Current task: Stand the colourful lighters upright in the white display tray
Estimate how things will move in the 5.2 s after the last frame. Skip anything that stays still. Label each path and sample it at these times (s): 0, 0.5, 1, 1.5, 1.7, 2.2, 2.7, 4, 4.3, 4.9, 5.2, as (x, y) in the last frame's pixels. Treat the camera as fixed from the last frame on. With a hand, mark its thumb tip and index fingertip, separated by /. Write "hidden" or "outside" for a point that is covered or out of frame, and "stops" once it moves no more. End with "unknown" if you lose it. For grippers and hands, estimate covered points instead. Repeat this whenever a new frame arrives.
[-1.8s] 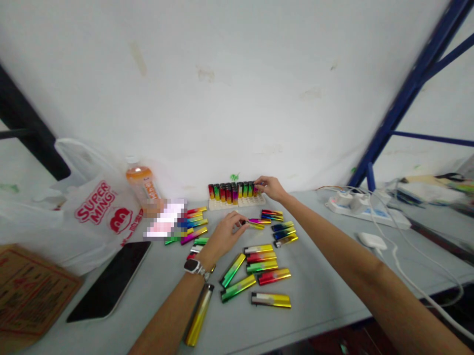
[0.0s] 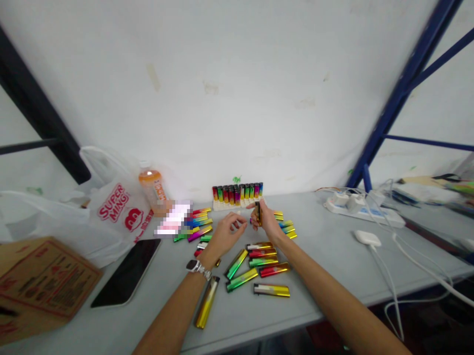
silver and gold lighter: (258, 213) (242, 197) stops
purple and gold lighter: (260, 220) (260, 220) (260, 220) (260, 220) (260, 220) (242, 209) (258, 214) (250, 193) stops
silver and gold lighter: (259, 247) (259, 247) (259, 247) (259, 247) (259, 247) (259, 247) (259, 247) (259, 242) (255, 235) (243, 223) (244, 218)
left hand: (246, 224)/(247, 225) (247, 226)/(247, 229) (246, 226)/(247, 228) (251, 223)/(255, 219) (252, 223)/(256, 221) (243, 215)/(242, 210) (239, 221)/(242, 219) (259, 244)/(257, 243) (251, 238)/(254, 236) (245, 222)/(244, 221) (245, 218)/(243, 215)
right hand: (259, 200)/(249, 210) (245, 194)/(244, 192) (241, 191)/(242, 191) (243, 191)/(241, 187) (250, 195)/(249, 190) (237, 210)/(238, 219) (250, 210)/(255, 222) (249, 192)/(247, 187) (248, 191)/(244, 189) (247, 194)/(245, 185) (244, 203)/(240, 217)

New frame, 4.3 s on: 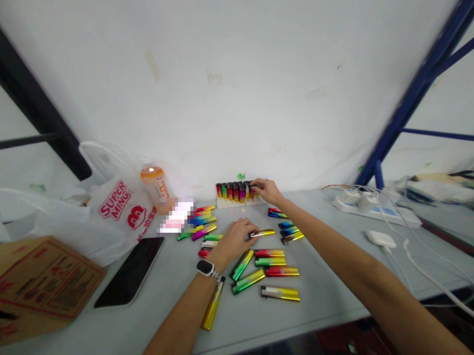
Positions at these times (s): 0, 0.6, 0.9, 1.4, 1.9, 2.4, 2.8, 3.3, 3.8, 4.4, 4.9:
silver and gold lighter: (261, 234) (249, 222) (250, 217) (262, 211) (266, 211) (268, 203) (259, 190) stops
blue and gold lighter: (277, 215) (277, 215) (277, 215) (277, 215) (277, 215) (277, 215) (277, 215) (283, 210) (278, 216) (264, 202) (279, 208)
left hand: (257, 237)/(261, 235) (252, 220)/(250, 219) (251, 216)/(250, 214) (246, 216)/(247, 213) (252, 223)/(254, 222) (258, 224)/(259, 227) (264, 219)/(270, 215) (268, 216)/(272, 213) (259, 221)/(263, 219) (241, 214)/(242, 213) (248, 208)/(248, 211)
right hand: (253, 188)/(249, 186) (253, 191)/(250, 181) (251, 201)/(246, 216) (258, 209)/(262, 221) (260, 209)/(263, 219) (264, 193)/(259, 195) (259, 185)/(256, 184) (258, 186)/(254, 183) (268, 199)/(264, 198) (256, 208)/(256, 209) (263, 203)/(266, 214)

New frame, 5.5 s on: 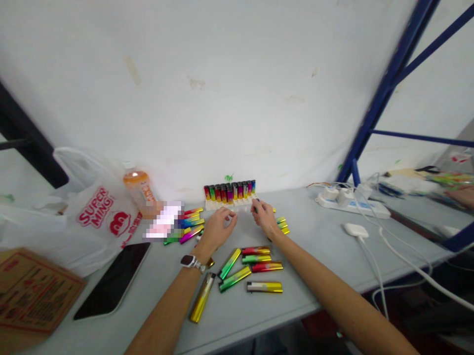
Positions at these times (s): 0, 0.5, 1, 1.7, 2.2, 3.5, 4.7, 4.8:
blue and gold lighter: (256, 207) (251, 196) (257, 192) (251, 191) (245, 193) (239, 193) stops
red and gold lighter: (261, 208) (261, 208) (261, 208) (261, 208) (261, 208) (261, 208) (249, 205) (245, 200)
right hand: (254, 199)/(252, 210) (252, 192)/(247, 197) (251, 195)/(250, 189) (252, 189)/(251, 188) (247, 189)/(244, 189) (239, 189)/(236, 189) (247, 208)/(248, 208) (241, 203)/(243, 203)

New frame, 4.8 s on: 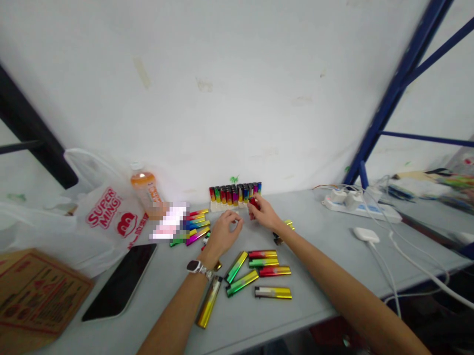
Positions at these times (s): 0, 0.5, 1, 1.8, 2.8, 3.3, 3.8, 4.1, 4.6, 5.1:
red and gold lighter: (255, 203) (260, 213) (261, 213) (258, 210) (240, 197) stops
red and gold lighter: (263, 254) (263, 254) (263, 254) (263, 254) (251, 236) (237, 218) (246, 214) (258, 214) (261, 212) (255, 209)
green and gold lighter: (237, 267) (237, 267) (237, 267) (237, 267) (237, 267) (237, 267) (237, 267) (237, 267) (235, 267) (240, 234)
left hand: (243, 220)/(244, 224) (244, 222)/(244, 226) (243, 223)/(244, 227) (247, 227)/(248, 230) (249, 238)/(247, 237) (237, 217)/(236, 216) (243, 215)/(237, 206) (245, 222)/(244, 224) (243, 255)/(235, 253) (247, 234)/(242, 235)
right hand: (248, 205)/(250, 205) (259, 202)/(258, 218) (252, 209)/(256, 219) (254, 205)/(252, 215) (240, 194)/(237, 192) (239, 195)/(238, 189) (246, 203)/(248, 225) (259, 202)/(259, 219) (262, 203)/(261, 217) (251, 203)/(247, 206)

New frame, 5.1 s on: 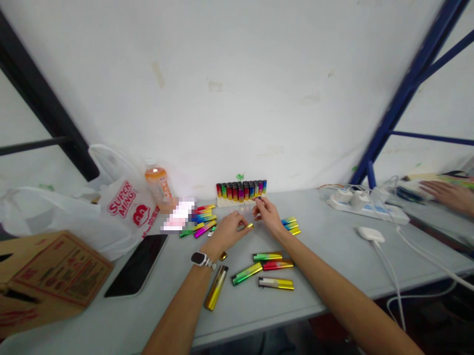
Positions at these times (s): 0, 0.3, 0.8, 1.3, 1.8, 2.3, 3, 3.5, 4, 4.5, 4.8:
red and gold lighter: (260, 204) (258, 203) (247, 194) stops
green and gold lighter: (244, 228) (246, 216) (245, 218) (244, 218) (241, 214) (263, 209) hidden hidden hidden hidden hidden
green and gold lighter: (267, 257) (267, 257) (267, 257) (267, 257) (267, 257) (267, 257) (254, 233) hidden hidden hidden hidden
red and gold lighter: (278, 265) (278, 265) (278, 265) (278, 265) (278, 265) (278, 265) (262, 240) hidden hidden hidden hidden
silver and gold lighter: (276, 283) (276, 283) (276, 283) (276, 283) (276, 283) (276, 283) (265, 246) hidden hidden hidden hidden
silver and gold lighter: (216, 288) (216, 288) (216, 288) (216, 288) (216, 288) (216, 288) (210, 261) (212, 256) (215, 252) (203, 276) (203, 276)
purple and gold lighter: (205, 229) (205, 229) (205, 229) (205, 229) (205, 229) (205, 229) (205, 229) (215, 232) hidden hidden hidden
green and gold lighter: (191, 231) (191, 231) (191, 231) (191, 231) (191, 231) (191, 231) (191, 231) (190, 230) (186, 233) (186, 236) (188, 243)
silver and gold lighter: (293, 232) (293, 232) (293, 232) (293, 232) (293, 232) (293, 232) (293, 232) (277, 223) (269, 223) stops
left hand: (251, 228)/(246, 228) (250, 216)/(249, 215) (248, 218)/(250, 216) (246, 218)/(246, 214) (249, 215)/(243, 208) (250, 226)/(249, 217) (257, 247)/(247, 227) (244, 232)/(236, 220) (218, 217)/(212, 210) (219, 217)/(211, 209) (220, 226)/(219, 224)
right hand: (256, 198)/(252, 202) (255, 199)/(254, 196) (246, 192)/(245, 190) (245, 196)/(243, 188) (247, 207)/(246, 218) (256, 208)/(256, 217) (253, 223)/(252, 213) (243, 227)/(245, 213) (222, 217)/(224, 208) (223, 222)/(224, 214) (223, 222)/(224, 213)

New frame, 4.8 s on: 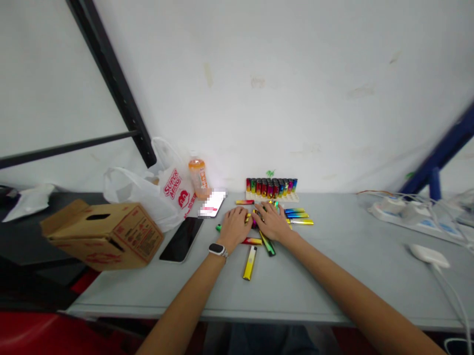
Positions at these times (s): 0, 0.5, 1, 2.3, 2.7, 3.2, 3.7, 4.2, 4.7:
silver and gold lighter: (250, 262) (249, 264) (260, 264) stops
left hand: (250, 216)/(249, 214) (256, 229)/(244, 214) (270, 214)/(266, 206) (282, 206)/(284, 211) (284, 210)/(286, 215) (282, 215)/(284, 217) (275, 214)/(275, 212) (274, 212)/(275, 211) (270, 215)/(274, 210)
right hand: (254, 214)/(254, 206) (248, 214)/(246, 207) (297, 217)/(288, 209) (289, 204)/(297, 216) (288, 205)/(290, 216) (293, 200)/(289, 211) (293, 197)/(291, 198) (300, 184)/(299, 182) (297, 181)/(294, 181)

